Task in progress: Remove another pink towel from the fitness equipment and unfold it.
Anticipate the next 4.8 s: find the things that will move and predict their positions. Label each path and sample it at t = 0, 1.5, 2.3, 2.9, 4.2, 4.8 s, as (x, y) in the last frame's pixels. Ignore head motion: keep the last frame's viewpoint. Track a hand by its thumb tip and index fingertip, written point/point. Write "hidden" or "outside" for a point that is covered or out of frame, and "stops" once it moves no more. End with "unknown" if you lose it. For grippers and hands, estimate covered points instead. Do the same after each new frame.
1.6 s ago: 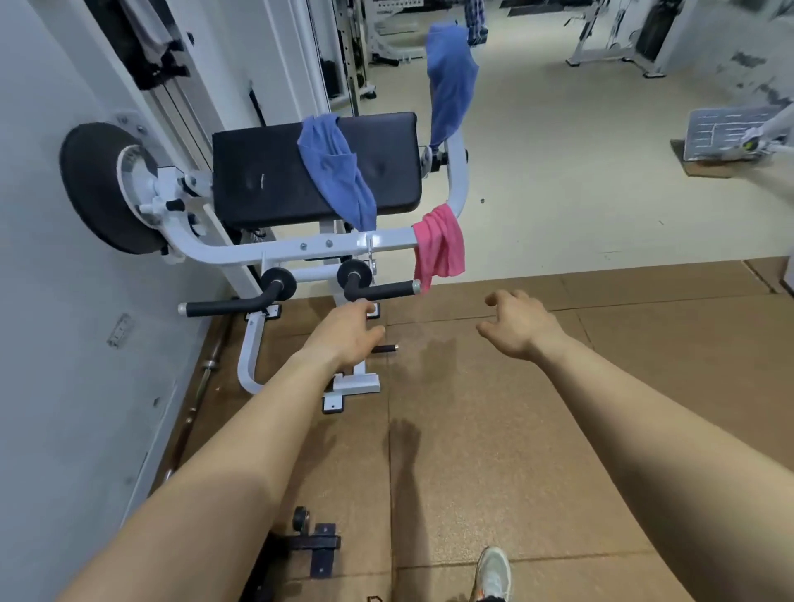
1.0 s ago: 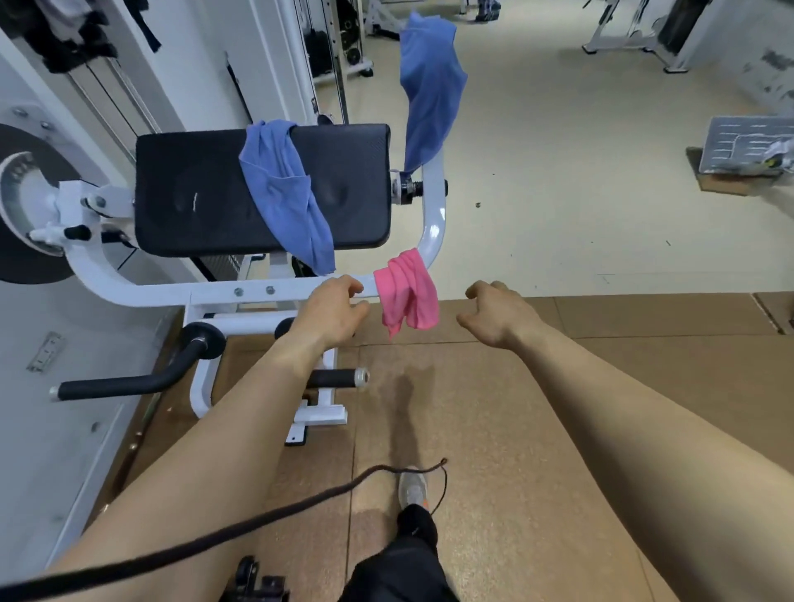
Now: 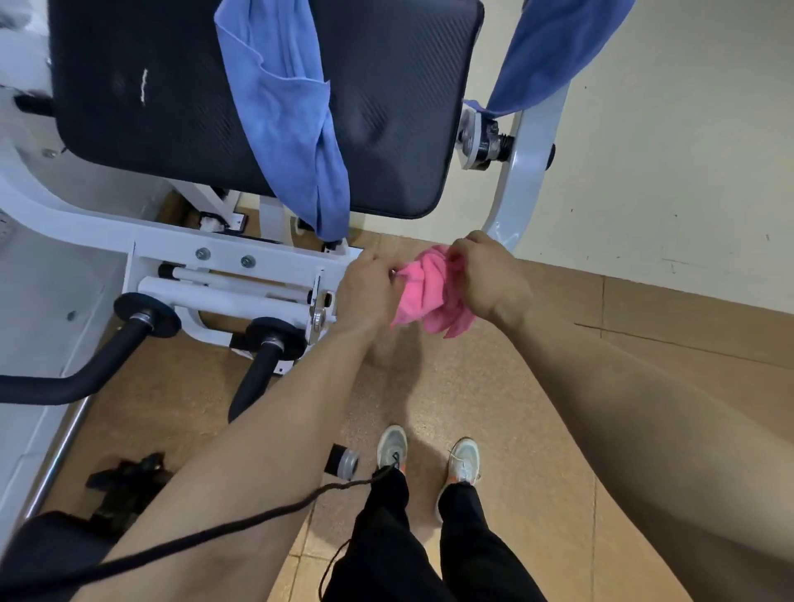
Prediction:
pink towel: (432, 290) outside outside outside outside outside

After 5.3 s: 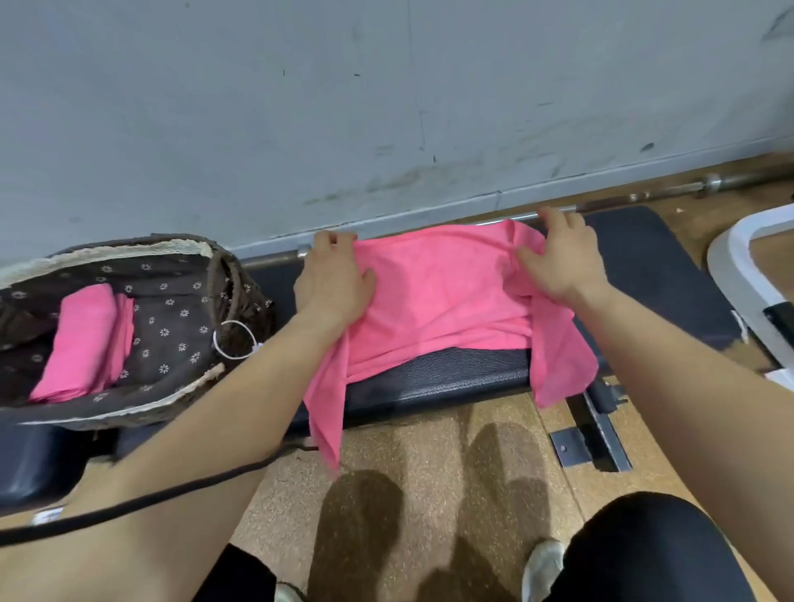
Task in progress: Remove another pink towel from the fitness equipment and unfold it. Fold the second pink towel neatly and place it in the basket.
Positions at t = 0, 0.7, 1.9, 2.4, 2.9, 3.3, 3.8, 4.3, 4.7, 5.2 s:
pink towel: (442, 292) (441, 308) (554, 304) (541, 293) (542, 313) (522, 322) (510, 331) (514, 310) (523, 306) (510, 307)
left hand: (365, 270)/(352, 241) (503, 360)/(512, 335) (594, 203)/(599, 178) (508, 316)/(521, 306) (350, 398)/(359, 370) (334, 419)/(334, 377) (354, 409)/(337, 416) (510, 324)/(499, 281) (527, 312)/(525, 274) (541, 374)/(543, 325)
right hand: (521, 246)/(543, 219) (527, 373)/(576, 332) (724, 302)/(712, 297) (589, 315)/(582, 296) (451, 392)/(435, 350) (433, 414)/(424, 381) (523, 357)/(528, 325) (588, 365)/(604, 411) (582, 362)/(582, 355) (603, 382)/(603, 386)

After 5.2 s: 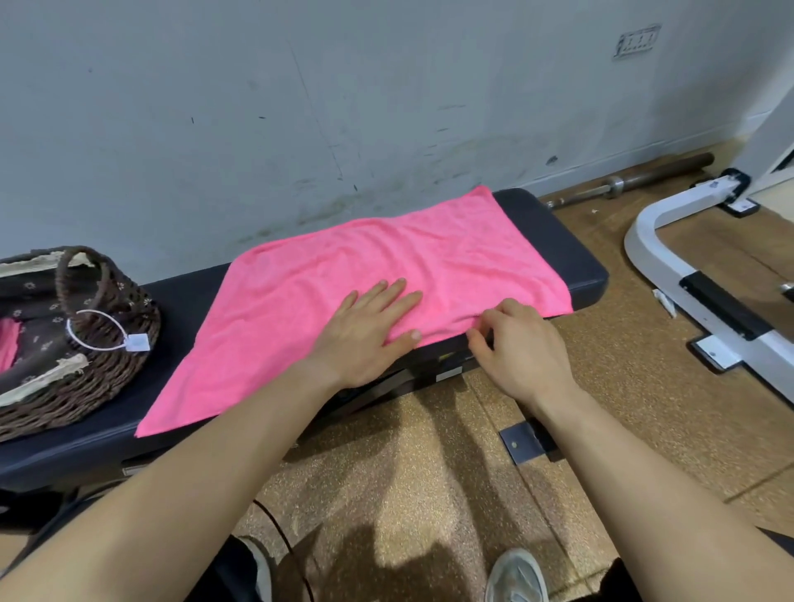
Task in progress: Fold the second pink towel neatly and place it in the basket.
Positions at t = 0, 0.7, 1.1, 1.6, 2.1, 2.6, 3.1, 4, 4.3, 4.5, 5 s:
pink towel: (378, 273) (397, 285) (386, 289) (372, 286) (376, 288) (364, 292) (376, 286) (427, 298) stops
left hand: (416, 331)/(417, 289) (232, 271)/(230, 245) (259, 282)/(260, 280) (218, 281)/(230, 273) (164, 247)/(177, 237) (349, 260)/(349, 250) (471, 241)/(478, 218) (473, 196)/(487, 183) (477, 198)/(491, 176) (478, 189)/(489, 187) (476, 167)/(483, 167)
right hand: (475, 330)/(481, 337) (310, 316)/(307, 300) (260, 335)/(259, 289) (259, 334)/(252, 295) (257, 335)/(253, 294) (400, 278)/(402, 260) (528, 278)/(536, 257) (533, 267)/(530, 265) (576, 277)/(582, 270) (580, 285)/(587, 268) (593, 295)/(591, 291)

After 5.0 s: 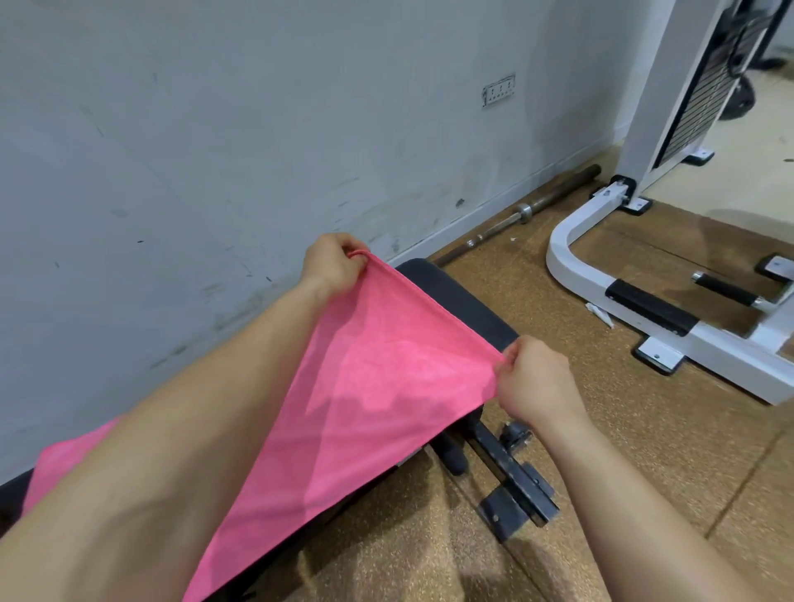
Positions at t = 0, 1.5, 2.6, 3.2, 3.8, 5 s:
pink towel: (329, 416) (255, 401) (221, 444) (207, 454) (193, 458) (204, 452)
left hand: (359, 257)/(367, 255) (101, 354)/(129, 343) outside/(145, 555) (115, 572)/(111, 551) (67, 541)/(79, 531) outside/(21, 391)
right hand: (504, 372)/(499, 370) (114, 497)/(120, 487) (354, 488)/(339, 444) (357, 446)/(351, 442) (344, 433)/(339, 440) (249, 283)/(238, 288)

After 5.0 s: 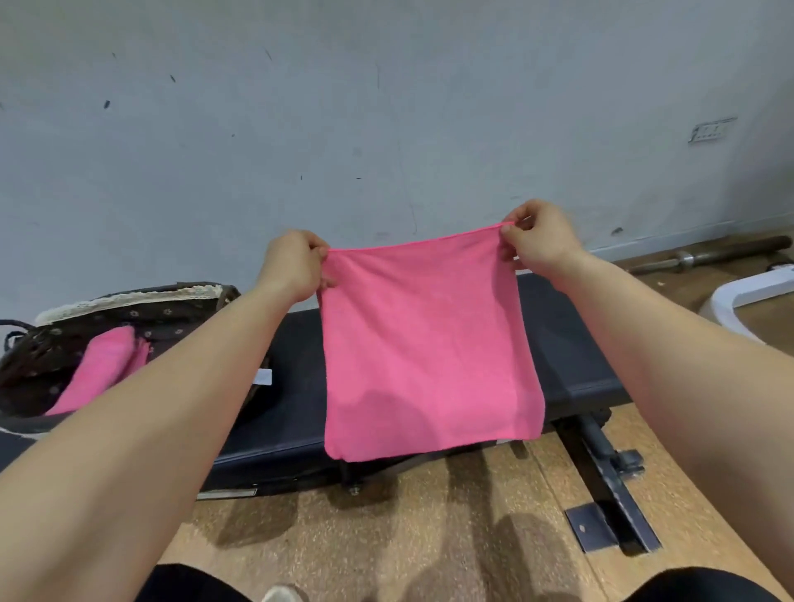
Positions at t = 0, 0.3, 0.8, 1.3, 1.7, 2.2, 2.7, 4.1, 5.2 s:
pink towel: (429, 345) (412, 302) (410, 332) (410, 338) (417, 359) (416, 362) (412, 375) (399, 373) (444, 377)
left hand: (316, 247)/(326, 254) (320, 246)/(329, 254) (315, 346)/(324, 344) (318, 368)/(322, 368) (371, 377)/(336, 385) (388, 352)/(382, 320) (344, 362)/(344, 330) (347, 327)/(336, 304) (497, 354)/(493, 329)
right hand: (507, 231)/(507, 230) (496, 232)/(495, 231) (500, 348)/(496, 347) (505, 374)/(498, 365) (502, 370)/(513, 380) (436, 351)/(448, 313) (448, 373)/(446, 331) (404, 420)/(388, 376) (512, 397)/(502, 383)

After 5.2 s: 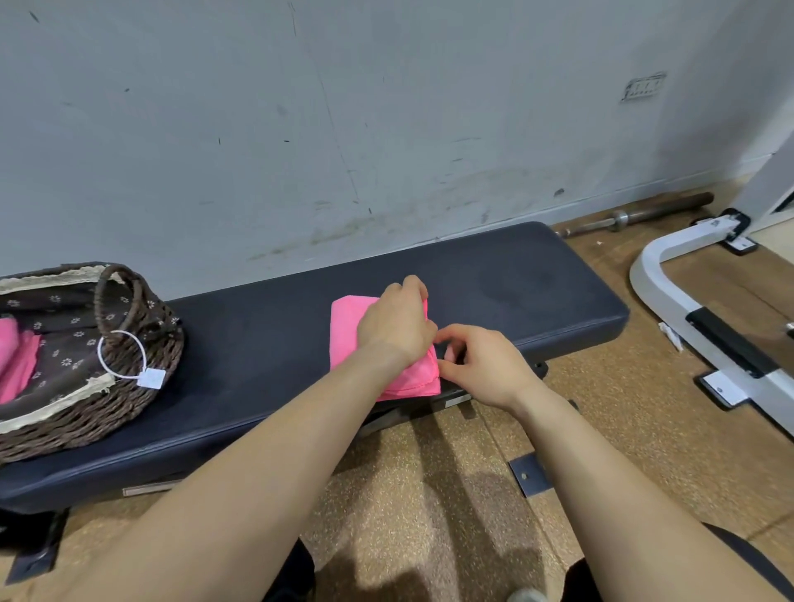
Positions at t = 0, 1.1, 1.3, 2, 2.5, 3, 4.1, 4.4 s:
pink towel: (372, 348) (376, 352) (370, 352) (346, 379) (353, 343) (348, 341) (348, 359) (359, 360)
left hand: (425, 320)/(421, 294) (365, 327)/(341, 292) (349, 334)/(307, 331) (350, 336)/(346, 325) (311, 325)/(309, 322) (295, 344)/(293, 331) (319, 329)/(295, 350) (348, 307)/(320, 305)
right hand: (440, 362)/(431, 349) (385, 340)/(398, 299) (380, 350)/(386, 307) (380, 361)/(371, 334) (392, 319)/(390, 312) (399, 329)/(396, 317) (360, 353)/(390, 338) (361, 358)/(390, 339)

